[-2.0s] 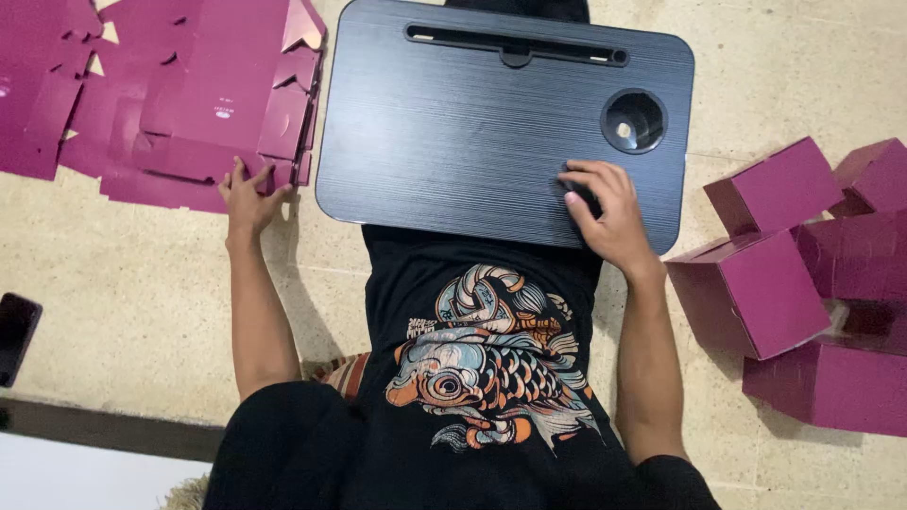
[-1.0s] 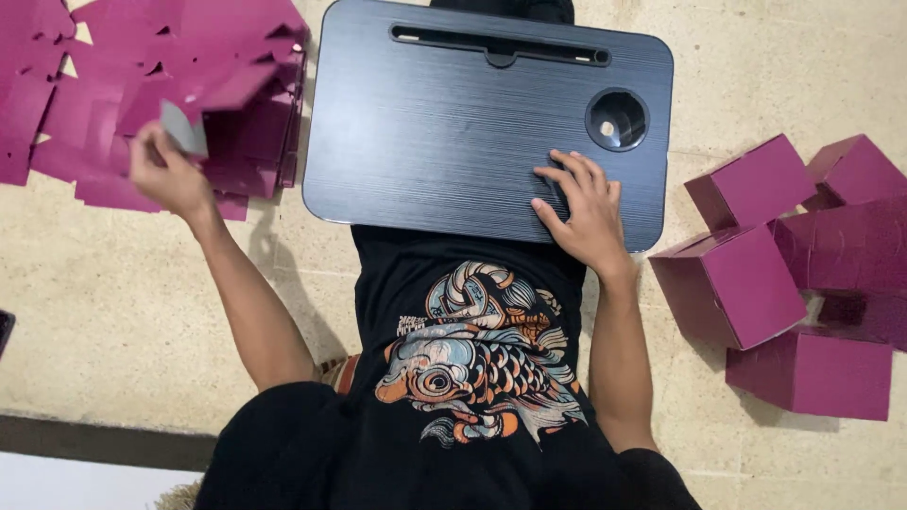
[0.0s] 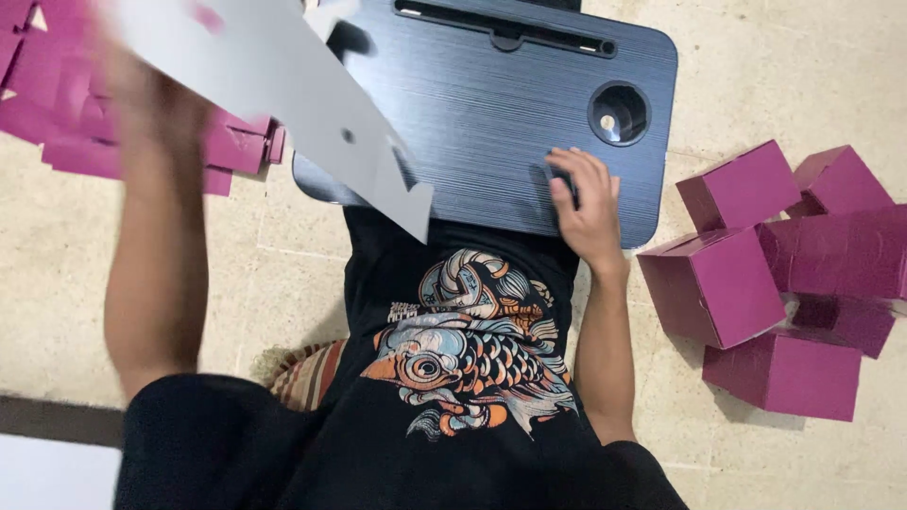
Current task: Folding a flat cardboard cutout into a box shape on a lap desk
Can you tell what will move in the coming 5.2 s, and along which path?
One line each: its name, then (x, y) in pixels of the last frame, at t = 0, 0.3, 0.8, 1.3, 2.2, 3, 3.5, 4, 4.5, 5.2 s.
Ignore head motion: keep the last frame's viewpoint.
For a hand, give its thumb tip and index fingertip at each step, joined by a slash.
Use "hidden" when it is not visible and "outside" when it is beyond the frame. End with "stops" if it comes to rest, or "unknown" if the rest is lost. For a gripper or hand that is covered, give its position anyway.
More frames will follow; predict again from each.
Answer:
magenta and white cardboard box cutout: (276, 85) (286, 87) (338, 142) (443, 179) (493, 210) (489, 213) (489, 214) (490, 213) (490, 207) (488, 204)
left hand: outside (254, 175)/(232, 103) (343, 261)/(352, 257) (338, 222)/(363, 185) (508, 156)/(518, 119) (507, 168)/(519, 113) (514, 160)/(521, 103) (512, 145)/(518, 100) (511, 139)/(519, 90) (510, 138)/(519, 87)
right hand: (554, 179)/(544, 162) (502, 223)/(555, 146) (455, 171)/(420, 141) (559, 250)/(516, 235) (523, 394)/(499, 326) (497, 125)/(525, 69) (508, 119)/(514, 77) (520, 116)/(519, 93) (510, 111)/(511, 77) (509, 111)/(514, 75)

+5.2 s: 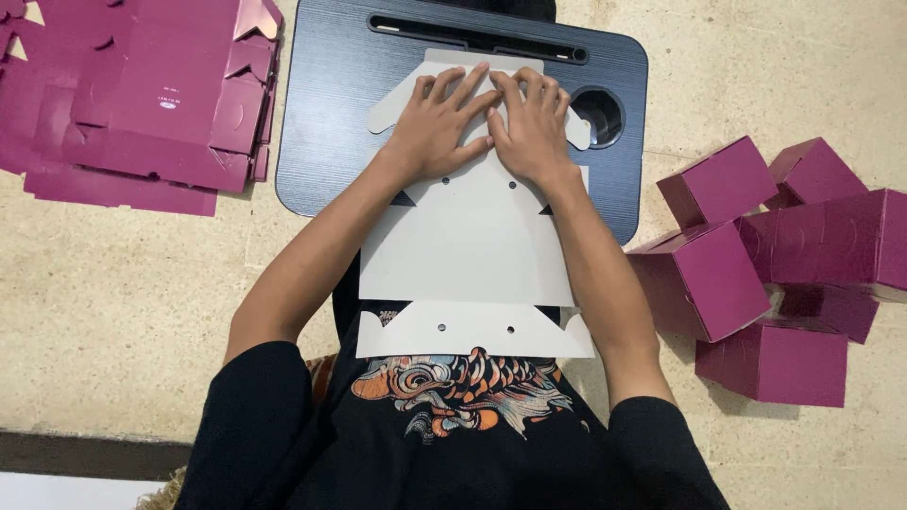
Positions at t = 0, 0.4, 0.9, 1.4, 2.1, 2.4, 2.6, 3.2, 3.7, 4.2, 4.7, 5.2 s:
left hand: (494, 137)/(501, 88) (495, 139)/(496, 91) (483, 129)/(486, 98) (467, 120)/(448, 63) (455, 118)/(442, 61) (454, 113)/(429, 58) (480, 102)/(452, 62) (480, 103)/(484, 65) (438, 102)/(446, 71) (438, 102)/(443, 64) (440, 104)/(444, 66) (540, 112)/(535, 79)
right hand: (492, 112)/(495, 77) (491, 100)/(502, 45) (494, 105)/(499, 71) (529, 101)/(531, 93) (444, 84)/(450, 78) (509, 93)/(512, 80) (523, 99)/(519, 87) (526, 99)/(521, 85) (482, 89)/(483, 74) (463, 92)/(456, 66) (536, 95)/(535, 79) (537, 97)/(534, 80)

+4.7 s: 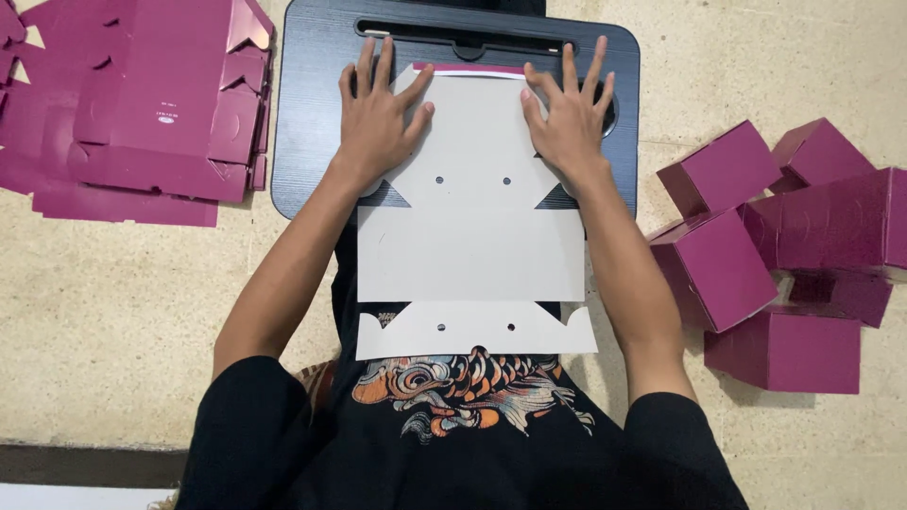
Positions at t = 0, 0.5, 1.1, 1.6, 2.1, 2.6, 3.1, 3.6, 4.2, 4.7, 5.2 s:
left hand: (429, 106)/(432, 67) (530, 108)/(523, 75) (433, 100)/(434, 69) (422, 103)/(415, 71) (442, 123)/(465, 106) (459, 129)/(460, 93) (509, 150)/(518, 110) (494, 145)/(517, 113) (501, 145)/(521, 113) (497, 112)/(499, 86) (490, 126)/(510, 95)
right hand: (525, 92)/(523, 76) (526, 93)/(522, 77) (527, 96)/(525, 77) (544, 93)/(543, 82) (559, 85)/(547, 84) (549, 98)/(540, 87) (562, 100)/(539, 85) (562, 95)/(544, 85) (568, 91)/(551, 93) (513, 128)/(511, 123) (509, 112)/(555, 50)

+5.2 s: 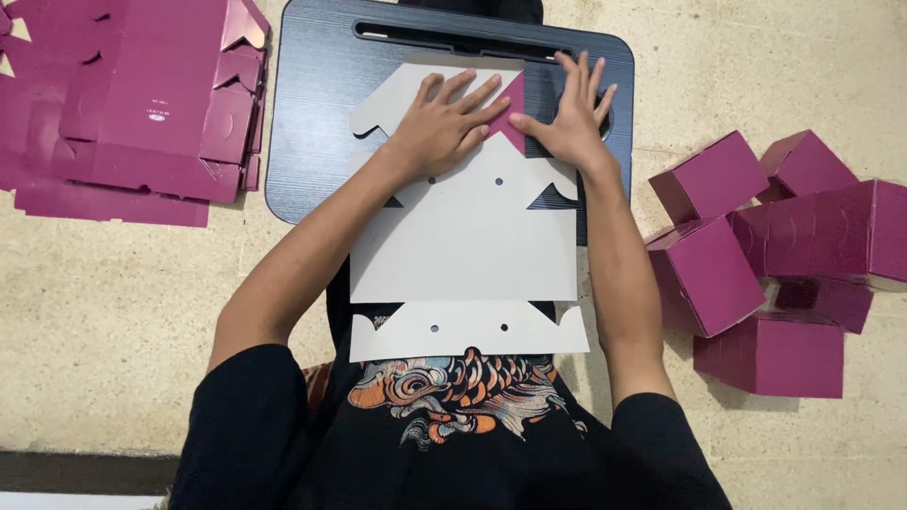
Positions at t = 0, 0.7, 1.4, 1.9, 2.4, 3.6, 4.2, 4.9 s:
right hand: (508, 117)/(554, 56) (520, 74)/(570, 30) (517, 128)/(561, 51) (524, 69)/(565, 29) (517, 153)/(551, 71) (514, 122)/(541, 50) (523, 93)/(550, 21) (524, 106)/(540, 41)

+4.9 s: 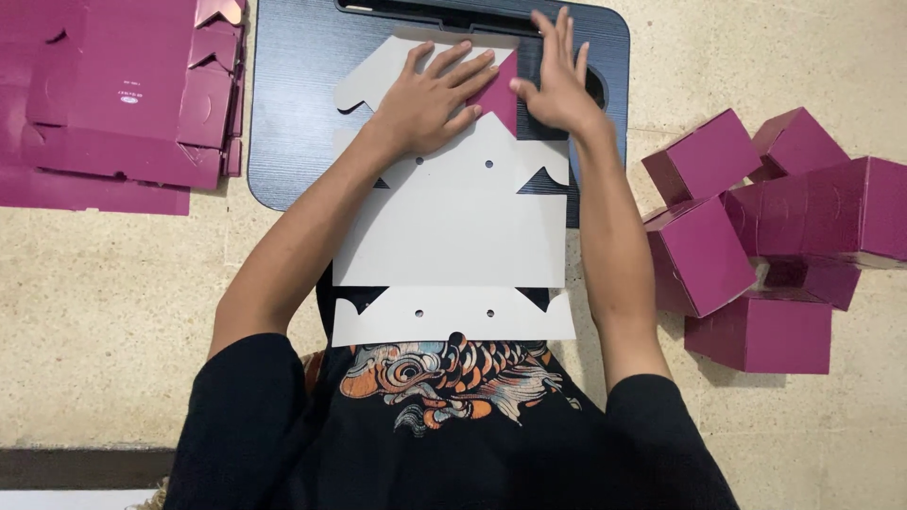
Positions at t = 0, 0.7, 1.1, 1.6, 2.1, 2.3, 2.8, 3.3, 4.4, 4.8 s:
left hand: (481, 110)/(498, 67) (476, 109)/(499, 70) (476, 109)/(502, 73) (476, 110)/(501, 72) (473, 87)/(498, 70) (456, 65)/(484, 58) (448, 83)/(468, 65) (357, 125)/(341, 89) (410, 114)/(401, 43) (412, 74)/outside
right hand: (516, 85)/(532, 15) (510, 87)/(544, 17) (513, 48)/outside (511, 116)/(546, 45) (499, 148)/(490, 145) (452, 168)/(444, 150) (466, 124)/(476, 78) (472, 123)/(479, 84) (453, 130)/(431, 103) (456, 130)/(430, 106)

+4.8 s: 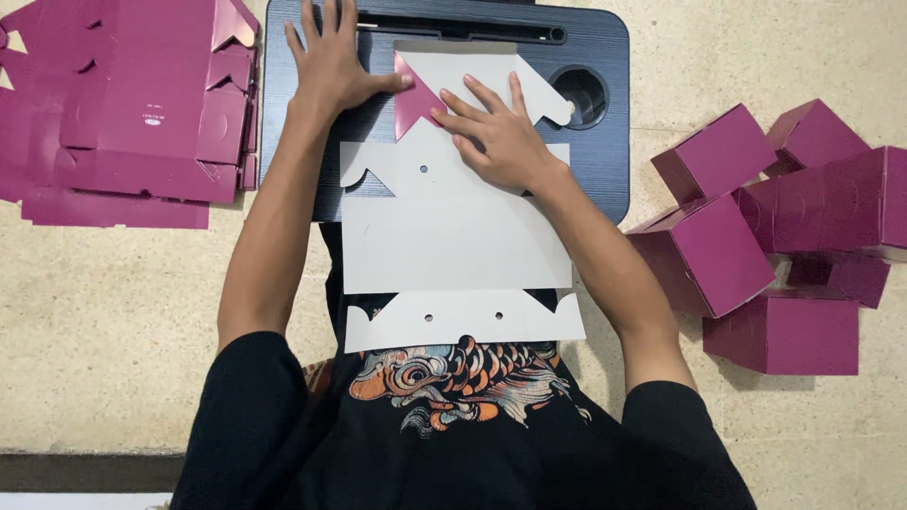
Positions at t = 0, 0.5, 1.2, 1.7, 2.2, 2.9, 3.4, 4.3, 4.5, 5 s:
left hand: (413, 83)/outside (408, 47)/outside (407, 143)/(408, 41) (417, 83)/outside (410, 46)/outside (417, 143)/(414, 78) (406, 92)/(413, 61) (410, 107)/(403, 85) (414, 88)/(403, 58) (420, 119)/(399, 77)
right hand: (457, 136)/(431, 114) (455, 136)/(431, 112) (456, 132)/(434, 111) (456, 134)/(433, 116) (457, 134)/(434, 117) (459, 132)/(436, 115) (459, 134)/(436, 115) (458, 135)/(435, 111) (459, 135)/(435, 113) (492, 101)/(516, 59)

